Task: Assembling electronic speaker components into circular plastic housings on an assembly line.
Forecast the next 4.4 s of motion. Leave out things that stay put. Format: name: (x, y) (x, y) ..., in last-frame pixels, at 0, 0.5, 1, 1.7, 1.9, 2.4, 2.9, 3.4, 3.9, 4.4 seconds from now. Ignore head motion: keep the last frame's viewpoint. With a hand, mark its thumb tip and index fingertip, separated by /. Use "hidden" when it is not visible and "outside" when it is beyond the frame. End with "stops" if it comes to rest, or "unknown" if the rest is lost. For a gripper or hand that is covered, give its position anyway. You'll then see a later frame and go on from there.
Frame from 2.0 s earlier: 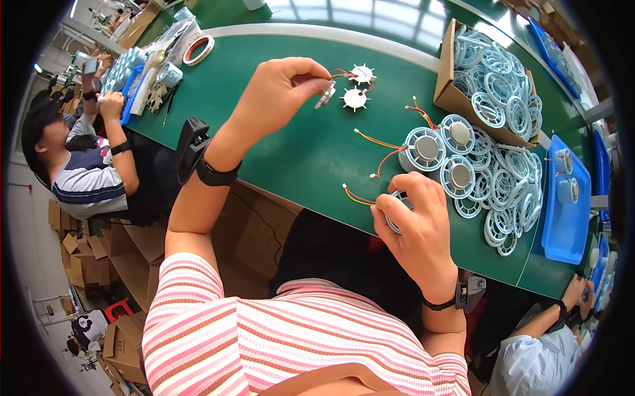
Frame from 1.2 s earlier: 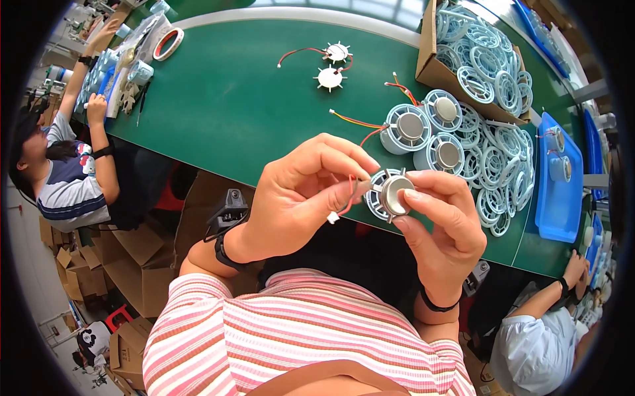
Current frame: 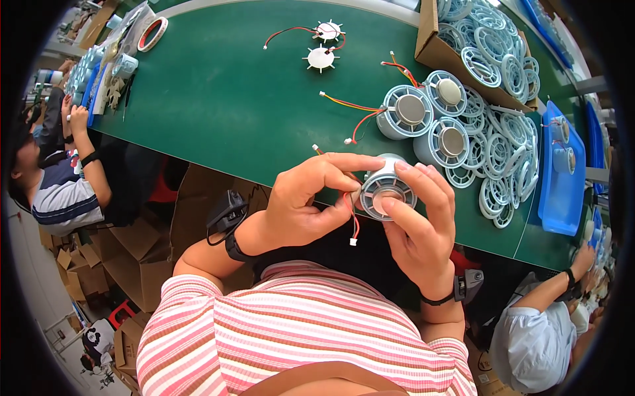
wired speaker with white spoked mount: (387, 201) (408, 158) stops
wired speaker with white spoked mount: (320, 58) (320, 58) (320, 58) (320, 58) (320, 58) (320, 58) (320, 58) (293, 52) (331, 175) (351, 183)
light blue round housing: (387, 193) (405, 158) stops
light blue round housing: outside outside outside (276, 58) (327, 164) (345, 184) (339, 179) (336, 176) (340, 180) (340, 180)
left hand: (350, 191)/(354, 188) (320, 107)/(318, 81) outside (260, 35)/(252, 38) (308, 136)/(301, 136) (324, 148)/(323, 151) (325, 83)/(301, 83) (294, 43)/(289, 42) (294, 153)/(300, 139) (324, 150)/(327, 147)
right hand: (374, 219)/(380, 195) (391, 178)/(407, 144) (385, 181)/(401, 159) (375, 242)/(395, 239) (315, 205)/(336, 163) (327, 193)/(331, 146) (335, 187)/(321, 149) (334, 189)/(319, 152) (336, 198)/(351, 180) (352, 208)/(356, 187)

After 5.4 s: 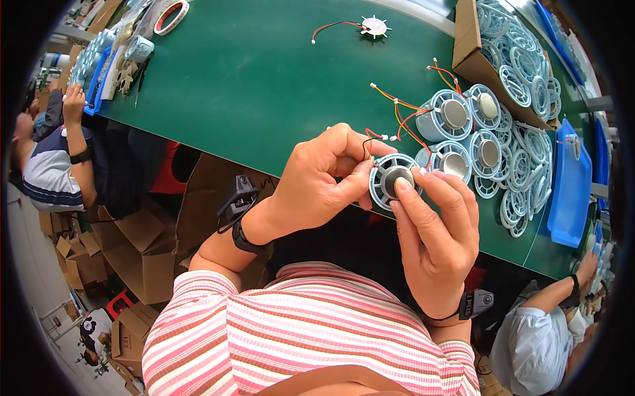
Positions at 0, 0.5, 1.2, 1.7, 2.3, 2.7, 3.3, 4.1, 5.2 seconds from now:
wired speaker with white spoked mount: (453, 165) (453, 165) (453, 165) (453, 165) (418, 173) (385, 150) (555, 198) hidden hidden
wired speaker with white spoked mount: (397, 182) (390, 194) (385, 199) (369, 144) (359, 145) (299, 98) (296, 99) (314, 101) (342, 97)
light blue round housing: (449, 164) (449, 164) (449, 164) (449, 164) (412, 172) (376, 148) (541, 186) hidden (576, 219)
bunch of assembled blue speaker housings: (470, 124) (470, 124) (470, 124) (470, 124) (449, 115) (427, 97) (561, 141) (609, 184) (579, 187)
light blue round housing: (394, 182) (387, 193) (384, 196) (369, 145) (358, 146) (307, 104) (304, 106) (325, 108) (353, 106)
left hand: (367, 165)/(367, 159) (375, 218)/(397, 157) (380, 220)/(394, 162) (349, 177)/(347, 107) (352, 175)/(380, 120) (311, 133)/(311, 79) (304, 125)/(301, 72) (329, 129)/(324, 74) (350, 126)/(358, 71)
right hand: (407, 206)/(403, 184) (393, 217)/(393, 191) (391, 220)/(393, 197) (426, 176)/(465, 122) (390, 193)/(402, 116) (370, 165)/(382, 111) (497, 184)/(552, 142) unknown

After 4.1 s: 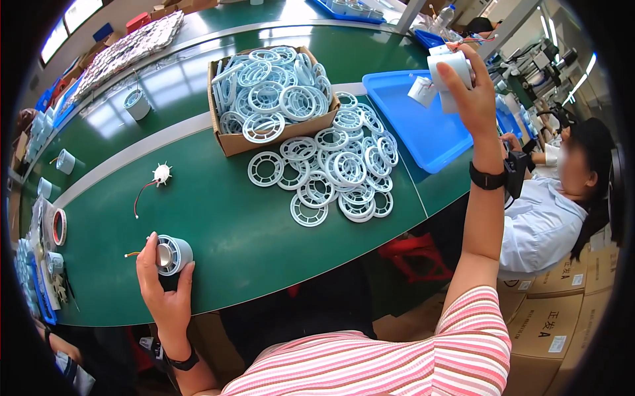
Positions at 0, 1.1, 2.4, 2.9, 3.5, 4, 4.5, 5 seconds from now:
wired speaker with white spoked mount: (163, 255) (174, 241) (281, 250) (445, 80) hidden hidden hidden hidden
light blue round housing: (451, 79) (432, 136) (432, 136) (432, 136) hidden hidden hidden hidden
bunch of assembled blue speaker housings: (437, 71) (415, 109) (415, 109) (415, 109) hidden hidden hidden hidden
light blue round housing: (172, 254) (185, 241) (280, 250) (432, 80) (405, 97) hidden hidden hidden
light blue round housing: (65, 161) (65, 161) (65, 161) (93, 133) (196, 231) (222, 227) (256, 242) (269, 240)
left hand: (187, 264)/(153, 235) (197, 253)/(168, 218) (114, 137)/(90, 124) (99, 130)/(83, 125) (208, 242)/(195, 203) (232, 257)/(233, 240) (227, 250)/(227, 244) (216, 228)/(215, 214)
right hand: (441, 66)/(450, 44) (419, 117)/(431, 91) (291, 274)/(254, 252) (422, 81)/(434, 57) (404, 109)/(407, 91) (258, 262)/(224, 217) (261, 261)/(227, 220) (256, 254)/(247, 240)

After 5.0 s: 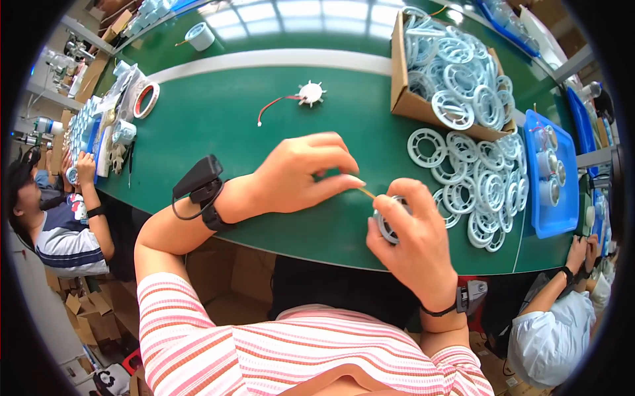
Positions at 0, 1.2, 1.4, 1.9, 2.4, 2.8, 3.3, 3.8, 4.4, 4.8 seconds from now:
wired speaker with white spoked mount: (311, 93) (411, 208) (395, 219) (387, 219) (386, 217) (440, 219) (563, 222) (558, 213) stops
light blue round housing: (395, 220) (381, 220) (381, 220) (383, 219) (384, 217) (434, 216) (553, 216) (551, 210) stops
light blue round housing: (199, 37) (199, 37) (199, 37) (199, 37) (199, 37) (199, 37) (199, 37) (199, 37) (199, 37) (322, 27)
left hand: (346, 178)/(353, 166) (378, 188)/(383, 211) (361, 209)/(366, 205) (359, 213)/(351, 210) (359, 211)/(349, 210) (354, 217)/(365, 198) (352, 221)/(367, 215) (355, 221)/(361, 221) (341, 61)/(330, 48) (339, 45)/(312, 9)
right hand: (371, 225)/(376, 208) (399, 230)/(413, 203) (394, 240)/(400, 215) (387, 239)/(387, 217) (398, 237)/(390, 213) (415, 239)/(432, 222) (551, 222)/(571, 213) (548, 210)/(563, 206) (555, 219)/(564, 215) (460, 260)/(463, 250)

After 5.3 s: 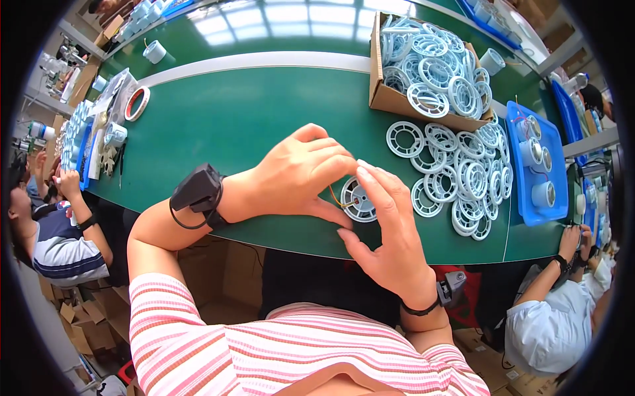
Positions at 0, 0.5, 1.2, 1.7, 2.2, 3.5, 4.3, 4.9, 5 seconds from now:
bunch of wired white speakers: hidden hidden hidden hidden hidden hidden outside (345, 115) (332, 119)
left hand: (350, 216)/(347, 179) (336, 207)/(322, 191) outside outside outside outside outside (321, 78)/(318, 97) (314, 87)/(309, 94)
right hand: (348, 228)/(352, 178) (353, 209)/(370, 162) (385, 241)/(414, 207) (381, 240)/(393, 210) (380, 242)/(385, 217) (362, 246)/(369, 230) (375, 237)/(374, 225) (372, 231)/(367, 226) (373, 230)/(367, 227)

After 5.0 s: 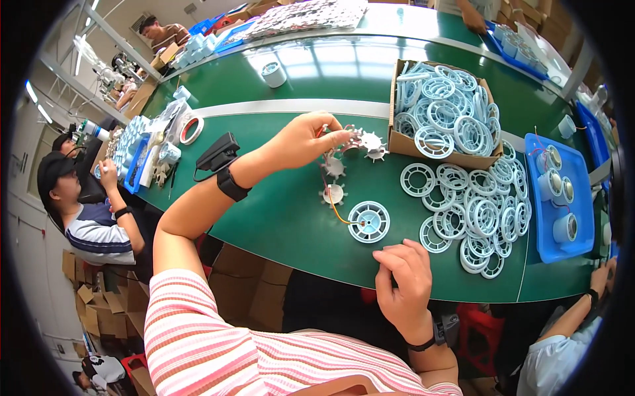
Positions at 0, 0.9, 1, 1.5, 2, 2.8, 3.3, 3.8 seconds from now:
light blue round housing: (273, 74) (304, 123) stops
wired speaker with white spoked mount: (374, 149) (375, 146) (375, 146) (377, 144) (386, 154) (389, 207) (378, 180) (389, 220)
left hand: (344, 132)/(341, 138) (315, 125)/(305, 97) (326, 126)/(316, 98) (358, 150)/(354, 145) (363, 145)/(377, 149) (372, 194)/(381, 193) (337, 174)/(357, 163) (354, 215)/(361, 206)
right hand: (386, 260)/(378, 255) (383, 261)/(374, 255) (382, 261)/(374, 253) (384, 261)/(375, 254) (407, 257)/(413, 243) (425, 263)/(426, 249) (389, 232)/(420, 206) (384, 242)/(391, 217)

